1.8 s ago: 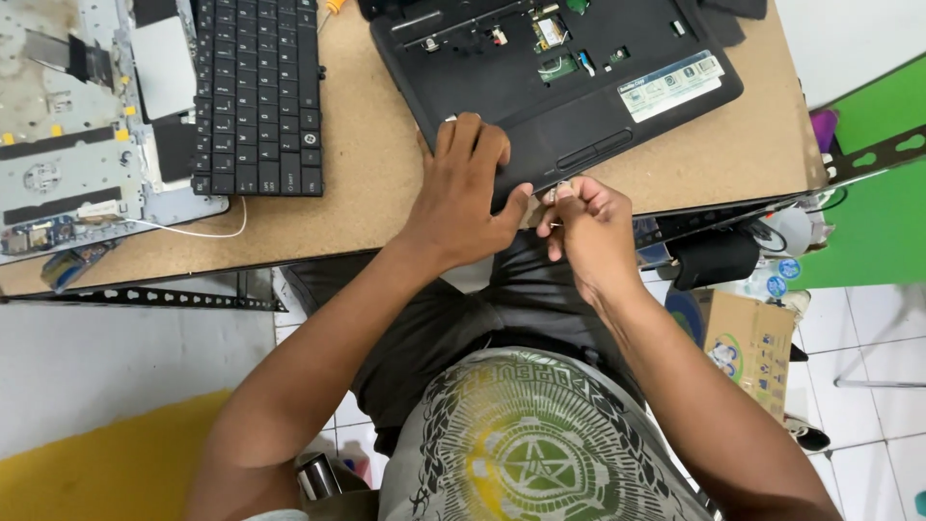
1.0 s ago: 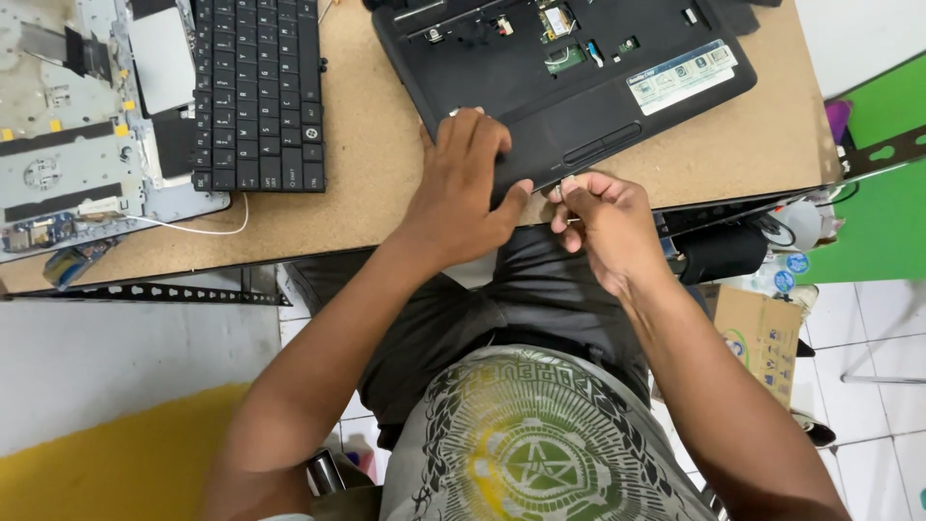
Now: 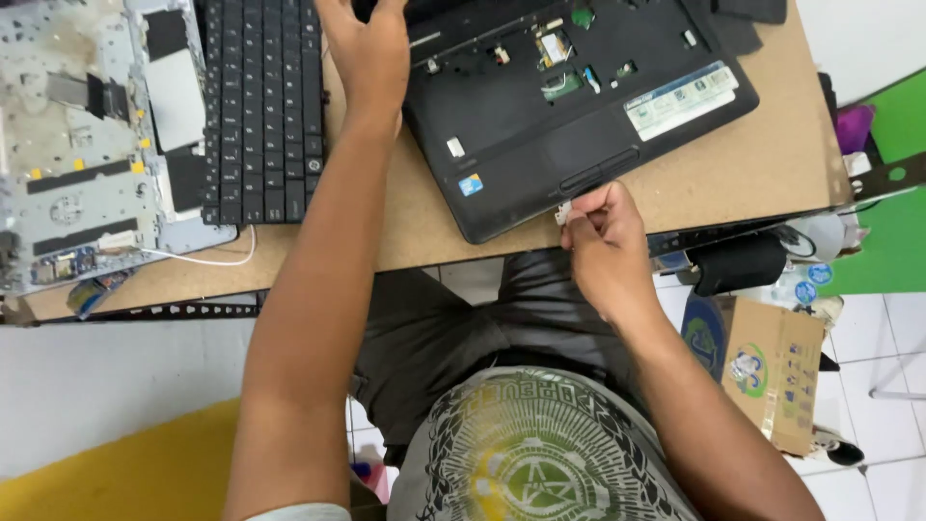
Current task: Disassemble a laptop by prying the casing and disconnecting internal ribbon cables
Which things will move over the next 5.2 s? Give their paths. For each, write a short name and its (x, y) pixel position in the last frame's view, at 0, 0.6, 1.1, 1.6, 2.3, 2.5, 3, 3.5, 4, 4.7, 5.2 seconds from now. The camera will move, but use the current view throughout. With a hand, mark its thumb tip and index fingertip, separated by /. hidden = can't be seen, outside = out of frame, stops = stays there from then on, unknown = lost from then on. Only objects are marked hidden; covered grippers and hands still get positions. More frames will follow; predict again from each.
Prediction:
left hand: outside (386, 11)/(370, 34) outside outside (380, 6)/(375, 37) outside/(383, 21) outside/(384, 24) outside outside outside outside
right hand: (578, 215)/(579, 213) (568, 213)/(578, 214) (549, 219)/(581, 208) (568, 248)/(564, 243) (561, 253)/(554, 253) (567, 251)/(559, 253) (571, 245)/(567, 253) (562, 253)/(555, 258) (560, 244)/(569, 210) (569, 216)/(570, 219) (584, 231)/(575, 213)

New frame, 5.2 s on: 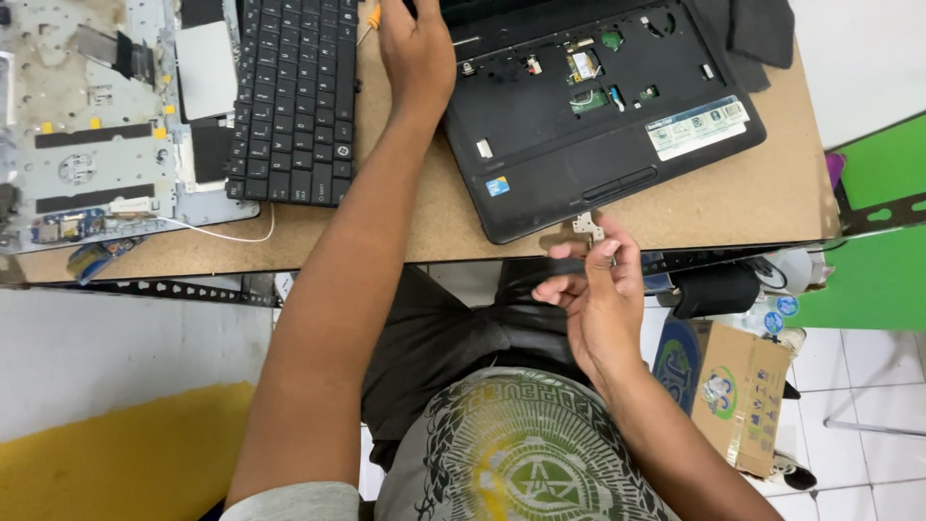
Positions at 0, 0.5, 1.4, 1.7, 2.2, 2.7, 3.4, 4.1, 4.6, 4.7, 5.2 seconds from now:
small metal hinge bracket: (589, 227) (581, 223) (570, 227) (571, 228) (569, 230) (580, 231) stops
left hand: outside outside outside outside outside/(422, 14) outside/(411, 30) outside/(422, 22) outside/(421, 22) (418, 18)/(413, 43) (414, 9)/(416, 42) outside/(422, 26)
right hand: (608, 239)/(596, 222) (574, 232)/(577, 242) (567, 224)/(565, 247) (576, 220)/(562, 241) (575, 225)/(565, 246) (587, 260)/(572, 229) (579, 255)/(556, 239) (586, 248)/(584, 244) (599, 246)/(590, 235) (596, 249)/(590, 237) (591, 252)/(587, 238)

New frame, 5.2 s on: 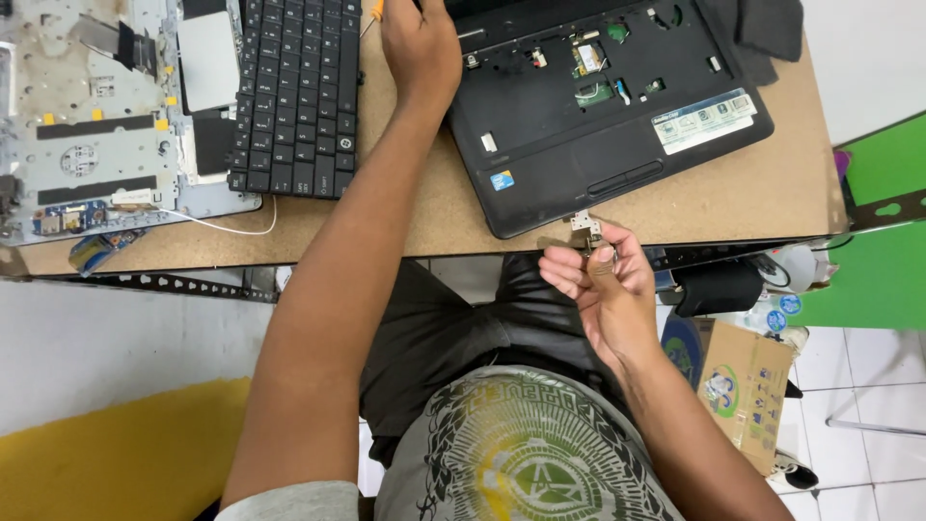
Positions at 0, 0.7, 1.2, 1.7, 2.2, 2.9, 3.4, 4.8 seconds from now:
black laptop: (590, 82) (590, 82) (590, 83) (589, 84) (590, 84) (599, 91) (583, 125) (546, 76)
small metal hinge bracket: (587, 227) (588, 227) (588, 228) (589, 227) (587, 225) (615, 238) (656, 269) (663, 176)
left hand: outside/(427, 17) outside outside outside outside/(419, 9) (414, 6)/(420, 9) (402, 139)/(414, 161) (649, 267)/(654, 191)
right hand: (597, 247)/(593, 233) (597, 249)/(592, 235) (598, 249)/(594, 236) (602, 239)/(598, 234) (595, 239)/(590, 220) (630, 233)/(636, 222) (662, 258)/(668, 251) (664, 171)/(658, 174)

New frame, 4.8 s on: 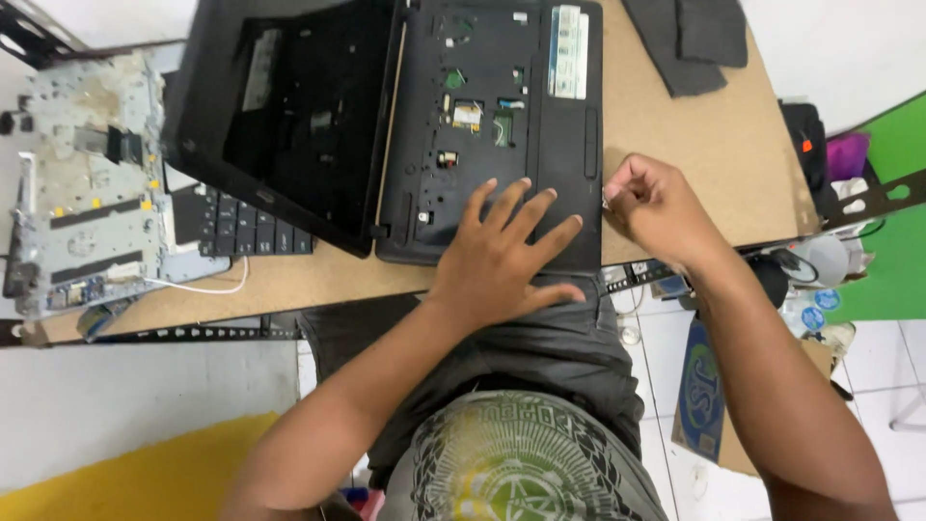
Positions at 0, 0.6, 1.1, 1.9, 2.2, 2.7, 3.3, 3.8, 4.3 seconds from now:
black laptop: (460, 127) (458, 124) (433, 114) (455, 110) (472, 113) (489, 100) (482, 102) (477, 117) (468, 112)
small metal hinge bracket: (606, 198) (606, 230) (610, 177) (600, 137) (609, 126) hidden hidden (654, 91) (644, 147)
left hand: (584, 293)/(579, 220) (582, 273)/(556, 228) (560, 238)/(543, 227) (545, 258)/(517, 237) (554, 265)/(512, 251) (559, 269)/(512, 247) (558, 270)/(509, 250) (570, 273)/(561, 228) (576, 263)/(566, 204)
right hand: (607, 194)/(601, 197) (614, 230)/(611, 235) (616, 170)/(617, 174) (604, 130)/(600, 132) (614, 127)/(609, 127) (599, 41)/(596, 35) (619, 75)/(618, 92) (655, 98)/(664, 95) (657, 151)/(658, 136)

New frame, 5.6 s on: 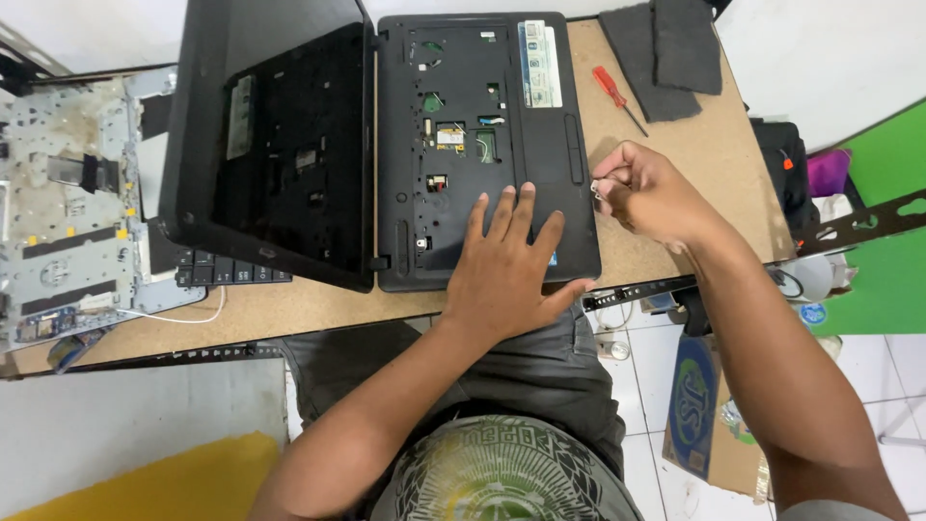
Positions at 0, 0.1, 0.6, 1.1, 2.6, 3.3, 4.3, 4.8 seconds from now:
black laptop: (443, 146) (443, 145) (441, 148) (436, 153) (425, 153) stops
small metal hinge bracket: (596, 188) (596, 188) (592, 178) (597, 204) (597, 211) (590, 181) (583, 176) (612, 239)
left hand: (592, 281)/(560, 215) (591, 280)/(559, 213) (593, 283)/(558, 217) (594, 285)/(555, 219) (588, 276)/(551, 217) (587, 274)/(549, 217) (579, 277)/(561, 237) (390, 348)/(363, 386)
right hand: (600, 185)/(596, 174) (600, 181)/(598, 178) (590, 171)/(591, 169) (594, 197)/(596, 196) (599, 207)/(598, 202) (592, 169)/(589, 170) (582, 169)/(585, 165) (602, 243)/(614, 236)

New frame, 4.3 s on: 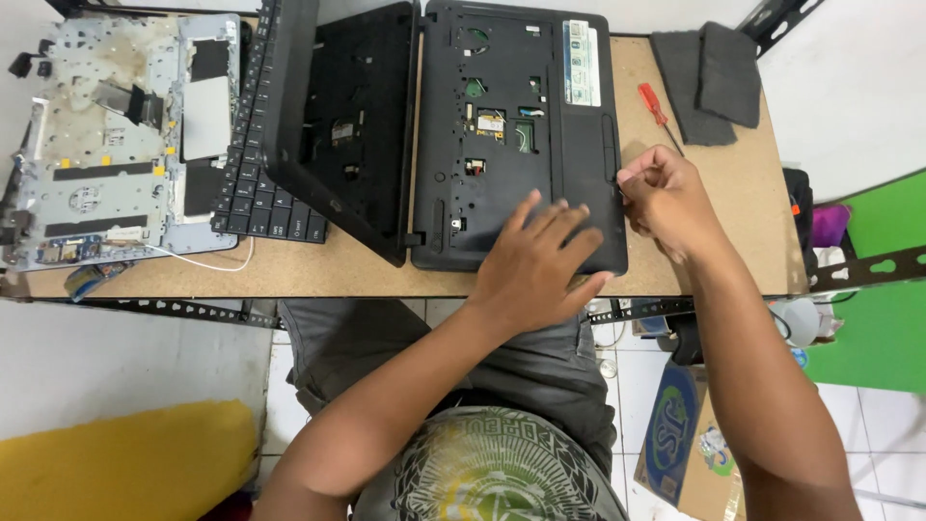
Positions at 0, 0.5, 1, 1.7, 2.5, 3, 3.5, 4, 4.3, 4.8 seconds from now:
black laptop: (485, 133) (485, 133) (472, 140) (498, 152) stops
small metal hinge bracket: (621, 184) (644, 247) (485, 332) (510, 314) (497, 303) (489, 303) (491, 301) (522, 324) (502, 306) (490, 305)
left hand: (611, 277)/(599, 237) (425, 317)/(391, 352) (405, 230)/(352, 169) (443, 272)/(416, 217) (460, 278)/(412, 212) (463, 276)/(419, 214) (460, 279)/(416, 213) (468, 278)/(430, 272) (462, 267)/(429, 277) (460, 275)/(425, 309)
right hand: (621, 177)/(624, 173) (633, 250)/(648, 244) (460, 333)/(465, 313) (504, 317)/(524, 314) (491, 305)/(519, 337) (485, 307)/(513, 338) (488, 305)/(510, 329) (513, 323)/(507, 329) (510, 305)/(500, 314) (498, 305)/(486, 312)

